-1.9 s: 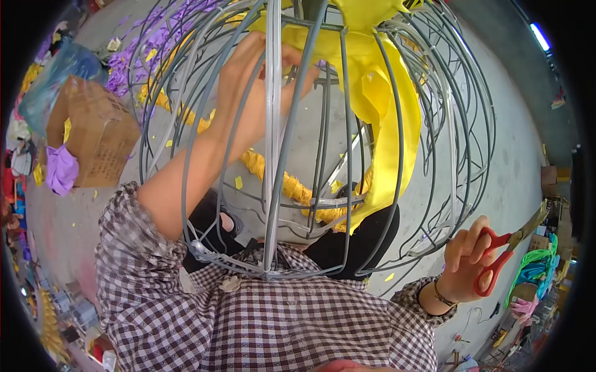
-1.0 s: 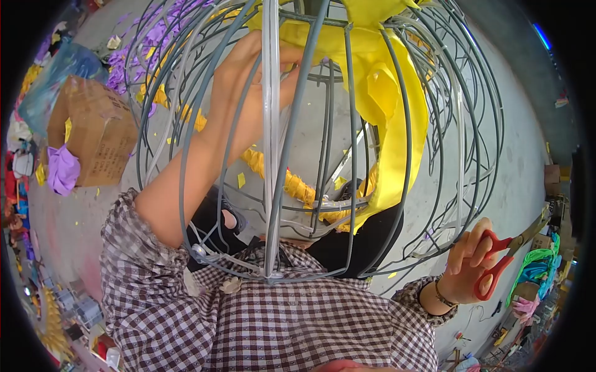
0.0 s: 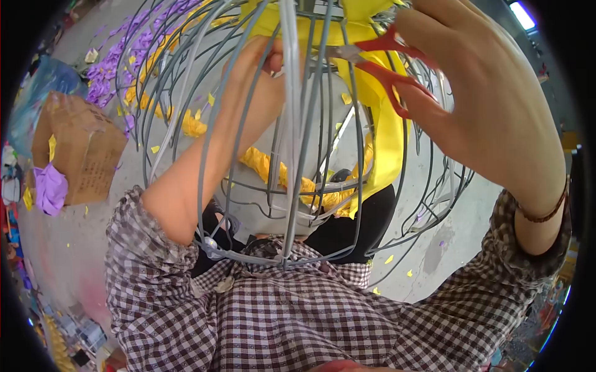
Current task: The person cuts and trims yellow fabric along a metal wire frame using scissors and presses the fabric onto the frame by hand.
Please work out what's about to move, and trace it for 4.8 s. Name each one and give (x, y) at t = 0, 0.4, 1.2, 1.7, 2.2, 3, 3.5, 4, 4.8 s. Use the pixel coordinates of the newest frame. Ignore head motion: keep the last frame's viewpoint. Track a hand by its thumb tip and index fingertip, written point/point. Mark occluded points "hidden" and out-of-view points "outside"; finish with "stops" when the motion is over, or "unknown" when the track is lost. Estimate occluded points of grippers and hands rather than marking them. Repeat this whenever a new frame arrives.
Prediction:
red-handled scissors: (365, 54) (326, 53) hidden hidden hidden (450, 177) (451, 189) (510, 207) (504, 226)
left hand: (300, 62)/(290, 57) (306, 66)/(294, 62) (294, 54)/(297, 58) (280, 48)/(283, 59) (262, 53)/(267, 63) (300, 47)/(285, 49) (294, 49)/(279, 47) (201, 158)/(229, 145) (415, 155)/(411, 78)
right hand: (416, 83)/(395, 39) (468, 84)/(471, 80) (521, 148)/(525, 158) (524, 145)/(523, 154) (552, 159)/(549, 151) (447, 207)/(464, 199) (450, 222)/(463, 211) (490, 229)/(460, 235) (490, 245)/(460, 248)

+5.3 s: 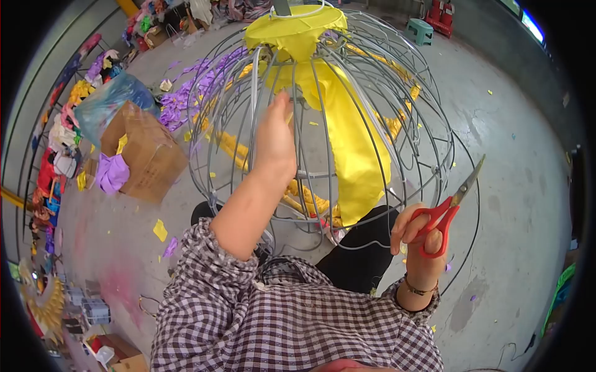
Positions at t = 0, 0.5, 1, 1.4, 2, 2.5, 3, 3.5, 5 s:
red-handled scissors: (452, 205) (439, 213) (433, 214) (431, 215) (418, 198) (345, 105) (298, 78) (284, 73) (292, 71)
left hand: (292, 95)/(299, 89) (285, 74)/(308, 77) (284, 66)/(305, 73) (289, 63)/(296, 71) (319, 208)/(321, 165) (215, 95)/(215, 87) (241, 110)/(250, 95) (249, 105)/(259, 100) (282, 68)/(287, 76)
right hand: (435, 229)/(406, 242) (418, 239)/(398, 248) (412, 239)/(396, 248) (410, 241)/(394, 249) (394, 226)/(386, 236) (359, 133)/(370, 129) (312, 90)/(304, 76) (302, 77)/(287, 62) (321, 75)/(319, 73)

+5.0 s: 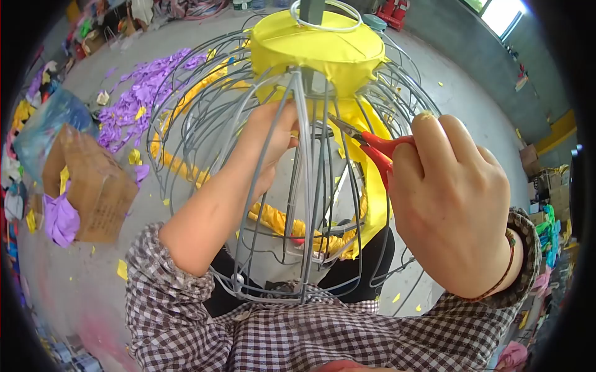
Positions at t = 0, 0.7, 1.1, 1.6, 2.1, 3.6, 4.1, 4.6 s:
red-handled scissors: (366, 140) (363, 132) (339, 117) (331, 118) (340, 123) (335, 127) (401, 113) (297, 127)
left hand: (307, 106)/(308, 115) (314, 103)/(313, 114) (302, 102)/(305, 115) (296, 110)/(301, 127) (297, 112)/(299, 129) (298, 109)/(304, 127) (301, 111)/(311, 127) (304, 110)/(311, 122)
right hand: (410, 160)/(416, 164) (399, 147)/(406, 150) (385, 127)/(395, 124) (372, 121)/(382, 127) (389, 141)/(405, 142) (377, 147)/(383, 153) (440, 162)/(459, 135) (337, 163)/(369, 137)

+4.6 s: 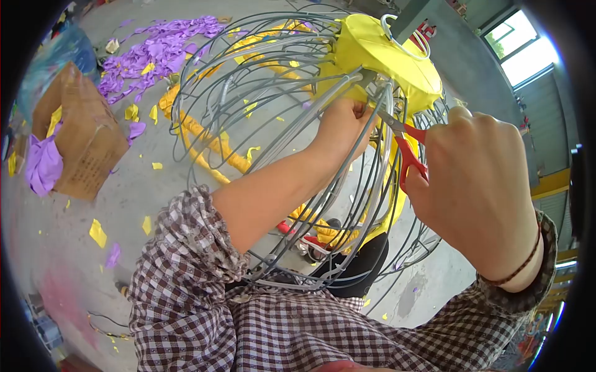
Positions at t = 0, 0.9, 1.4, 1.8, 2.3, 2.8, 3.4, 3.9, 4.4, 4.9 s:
red-handled scissors: (402, 131) (379, 145) hidden hidden hidden hidden (470, 135) (436, 140) (445, 167) (455, 190)
left hand: (372, 113)/(371, 125) (372, 112)/(375, 123) (377, 113)/(380, 118) (386, 106)/(375, 98) (354, 99)/(351, 94) (374, 100)/(371, 102) (364, 104)/(370, 108) (350, 130)/(351, 123) (310, 192)/(329, 159) (360, 191)/(354, 163)
right hand: (428, 168)/(453, 158) (434, 156)/(449, 137) (459, 169)/(476, 153) (462, 179)/(483, 167) (455, 187)/(480, 181) (478, 166)/(503, 150) (489, 179)/(508, 159) (466, 173)/(479, 164) (461, 200)/(474, 196) (453, 219)/(464, 219)

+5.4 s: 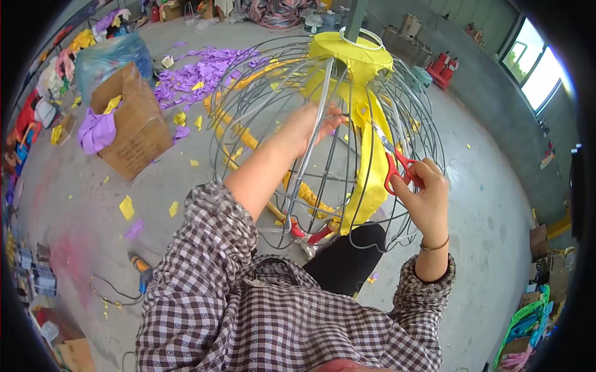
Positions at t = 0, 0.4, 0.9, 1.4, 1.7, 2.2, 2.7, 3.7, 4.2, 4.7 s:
red-handled scissors: (392, 153) (399, 115) (379, 80) (361, 73) (356, 74) (349, 90) (363, 86) (390, 80) (466, 128) (462, 170)
left hand: (321, 101)/(330, 105) (320, 83)/(334, 85) (324, 82)/(337, 87) (323, 83)/(336, 87) (323, 80)/(337, 86) (322, 79)/(339, 85) (324, 77)/(343, 89) (317, 81)/(331, 79) (321, 104)/(337, 80) (346, 79)/(348, 75)
right hand: (398, 180)/(410, 182) (405, 137)/(419, 140) (393, 96)/(408, 95) (378, 81)/(389, 73) (370, 79)/(379, 68) (356, 77)/(364, 70) (339, 78)/(349, 75) (407, 96)/(424, 104) (453, 147)/(455, 156) (445, 174)/(438, 172)

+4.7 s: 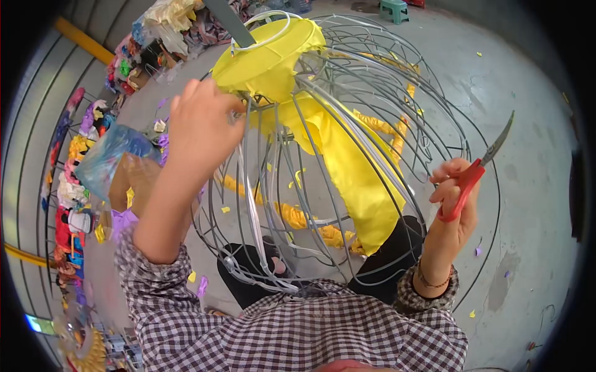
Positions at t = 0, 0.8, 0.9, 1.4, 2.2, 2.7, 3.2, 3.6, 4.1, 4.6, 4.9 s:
red-handled scissors: (478, 167) (464, 171) (462, 171) (455, 166) (449, 166) (450, 181) (307, 169) (278, 158) (303, 152) (325, 164) (323, 162)
left hand: (237, 118)/(235, 112) (247, 110)/(242, 108) (246, 110)/(241, 108) (230, 117)/(231, 111) (232, 135)/(236, 123) (211, 232)/(204, 219) (230, 201)/(234, 179) (243, 174)/(259, 162) (256, 239)/(248, 204) (253, 140)/(261, 121) (236, 130)/(249, 106)
right hand: (445, 189)/(432, 189) (436, 197)/(423, 214) (433, 196)/(421, 214) (424, 201)/(417, 202) (421, 200)/(414, 210) (419, 211)/(410, 216) (327, 207)/(340, 209) (303, 190)/(312, 189) (331, 184)/(348, 188) (349, 193)/(372, 196) (350, 191)/(374, 195)

